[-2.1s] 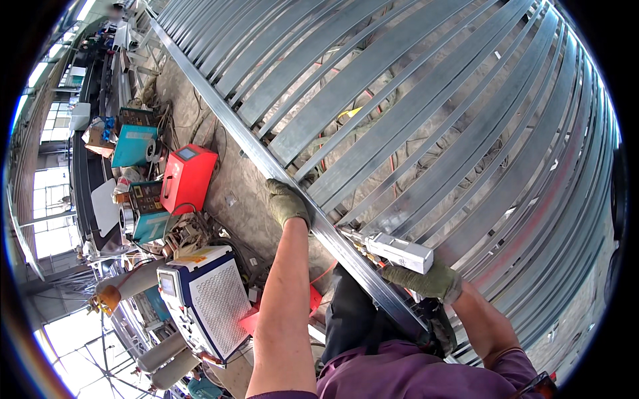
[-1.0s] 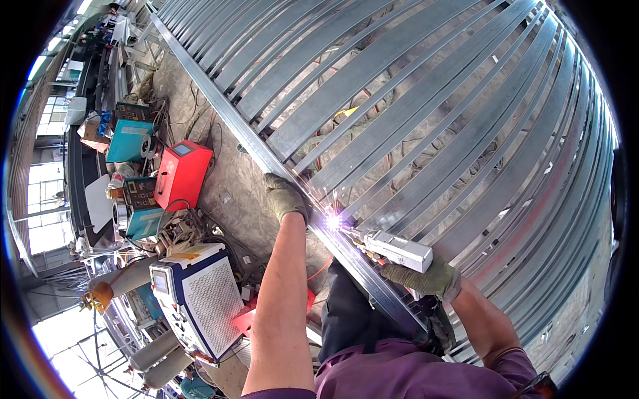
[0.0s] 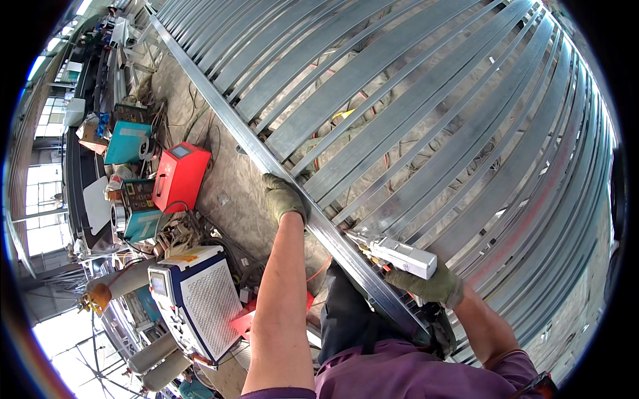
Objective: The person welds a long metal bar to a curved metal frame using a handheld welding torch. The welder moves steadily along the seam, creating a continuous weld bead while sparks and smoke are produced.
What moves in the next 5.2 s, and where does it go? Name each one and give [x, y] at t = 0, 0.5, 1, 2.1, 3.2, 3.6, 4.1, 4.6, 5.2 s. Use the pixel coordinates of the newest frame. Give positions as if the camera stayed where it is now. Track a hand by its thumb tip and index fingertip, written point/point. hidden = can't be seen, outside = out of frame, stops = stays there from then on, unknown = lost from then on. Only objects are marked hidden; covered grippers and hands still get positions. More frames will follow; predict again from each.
silver handheld laser welding torch: [400, 255] [405, 263] [404, 266] [408, 269] [412, 274] [412, 276] [414, 279] stops
left hand: [264, 174]/[279, 176] [263, 174]/[281, 175] [264, 173]/[281, 178] [261, 173]/[279, 170] [265, 171]/[282, 168] [265, 170]/[286, 163] [260, 172]/[278, 165] stops
right hand: [390, 282]/[388, 257] [396, 290]/[393, 270] [393, 294]/[391, 273] [397, 294]/[394, 274] [401, 301]/[400, 279] [403, 300]/[404, 278] [404, 305]/[402, 285] stops

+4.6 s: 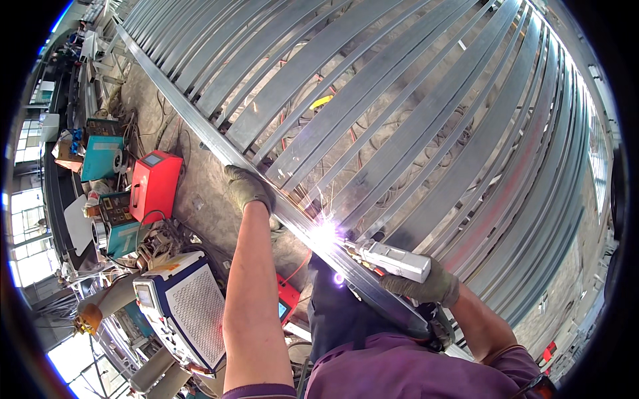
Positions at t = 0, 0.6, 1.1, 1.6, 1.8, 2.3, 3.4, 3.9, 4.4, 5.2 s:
silver handheld laser welding torch: [393, 259] [393, 260] [395, 262] [398, 262] [398, 264] [399, 265] [445, 313] [516, 330] [433, 262] [406, 256]
left hand: [224, 168]/[245, 158] [228, 163]/[243, 158] [226, 165]/[245, 159] [227, 166]/[242, 161] [225, 164]/[242, 158] [226, 163]/[241, 159] [230, 156]/[247, 151] [301, 190]/[297, 186] [281, 211]/[292, 213] [280, 212]/[277, 211]
right hand: [385, 287]/[382, 268] [386, 287]/[382, 265] [387, 289]/[384, 269] [389, 290]/[386, 269] [389, 290]/[385, 270] [391, 291]/[388, 274] [424, 325]/[424, 323] [492, 350]/[493, 342] [426, 288]/[418, 267] [398, 284]/[387, 259]

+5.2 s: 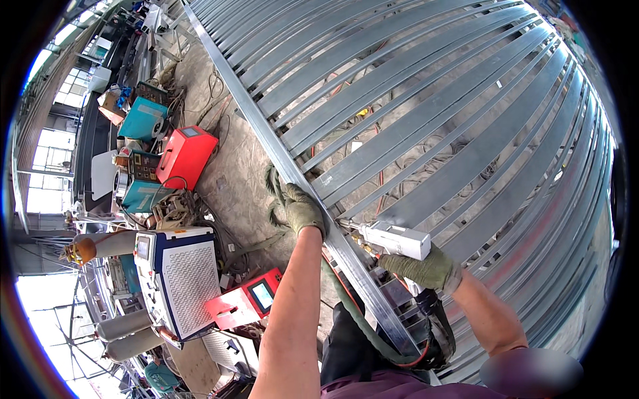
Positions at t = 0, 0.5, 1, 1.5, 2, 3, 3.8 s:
silver handheld laser welding torch: [395, 239] [393, 244] [394, 245] [398, 248] [398, 251] [405, 267] [406, 269]
left hand: [289, 185]/[288, 188] [289, 183]/[296, 191] [287, 181]/[299, 196] [289, 183]/[301, 195] [288, 181]/[299, 193] [285, 181]/[294, 186] [287, 182]/[289, 185]
right hand: [382, 266]/[377, 241] [381, 270]/[376, 252] [381, 273]/[377, 254] [384, 274]/[380, 257] [386, 278]/[382, 259] [392, 293]/[389, 276] [393, 296]/[391, 276]

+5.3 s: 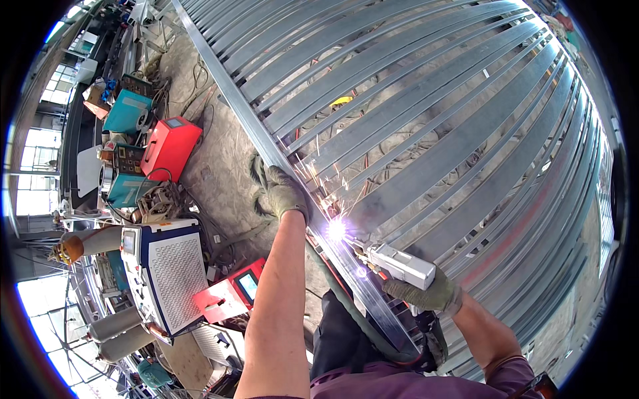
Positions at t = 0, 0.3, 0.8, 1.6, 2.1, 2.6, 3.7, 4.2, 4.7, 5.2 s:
silver handheld laser welding torch: [400, 264] [402, 265] [404, 268] [405, 273] [405, 276] [408, 279] [413, 305] [434, 348] [507, 398] [549, 353]
green sleeved torch cable: [354, 312] [354, 312] [354, 312] [354, 312] [354, 312] [354, 312] [354, 312] [339, 322] [346, 353] [371, 357]
left hand: [270, 166]/[280, 176] [270, 166]/[282, 176] [271, 166]/[279, 177] [272, 166]/[276, 171] [268, 165]/[280, 170] [270, 167]/[278, 170] [272, 156]/[286, 155] [340, 306]/[343, 283] [379, 361]/[377, 355] [416, 396]/[414, 386]
right hand: [388, 292]/[382, 265] [389, 296]/[386, 269] [390, 298]/[388, 272] [393, 301]/[390, 279] [392, 301]/[392, 279] [394, 304]/[393, 285] [396, 328]/[402, 314] [406, 364]/[410, 359] outside [544, 362]/[535, 357]

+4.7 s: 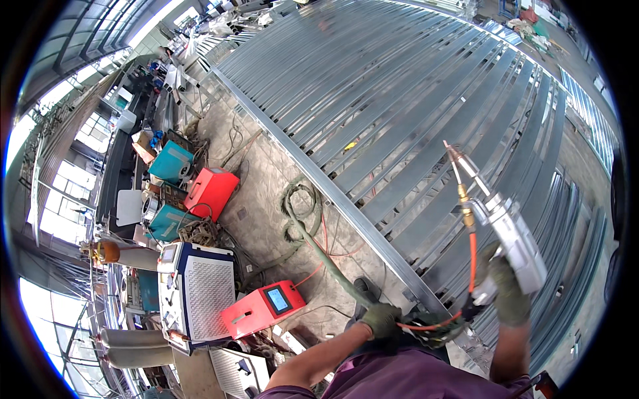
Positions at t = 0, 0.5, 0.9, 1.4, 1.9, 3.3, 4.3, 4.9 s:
silver handheld laser welding torch: [509, 234] [537, 199] [456, 185] [413, 208] [395, 211] [394, 214] [396, 217] [405, 225]
green sleeved torch cable: [359, 296] [385, 308] [446, 328] [299, 226] stops
left hand: [398, 327]/[395, 320] [445, 360]/[441, 351] [443, 342]/[448, 332] [334, 229]/[342, 231] [340, 231]/[349, 226] [344, 228]/[352, 222] [343, 231]/[349, 229] [340, 232]/[350, 227]
right hand: [493, 259]/[487, 255] [537, 207]/[528, 215] [448, 205]/[444, 195] [403, 223]/[401, 212] [388, 223]/[385, 215] [388, 228]/[386, 220] [390, 230]/[389, 223] [398, 238]/[397, 231]

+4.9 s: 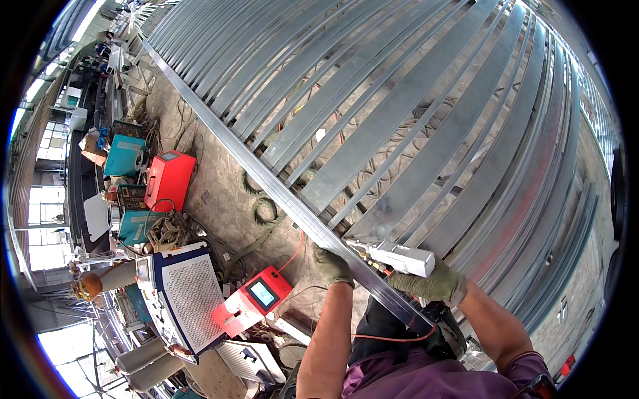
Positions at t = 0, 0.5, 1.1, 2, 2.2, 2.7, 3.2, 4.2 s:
silver handheld laser welding torch: [399, 257] [398, 259] [398, 261] [400, 263] [403, 263] [404, 265] [406, 266] [407, 270]
right hand: [392, 282]/[388, 262] [391, 285]/[387, 264] [392, 287]/[389, 265] [393, 289]/[391, 268] [395, 288]/[391, 267] [396, 292]/[394, 269] [398, 294]/[395, 270] [400, 297]/[396, 275]

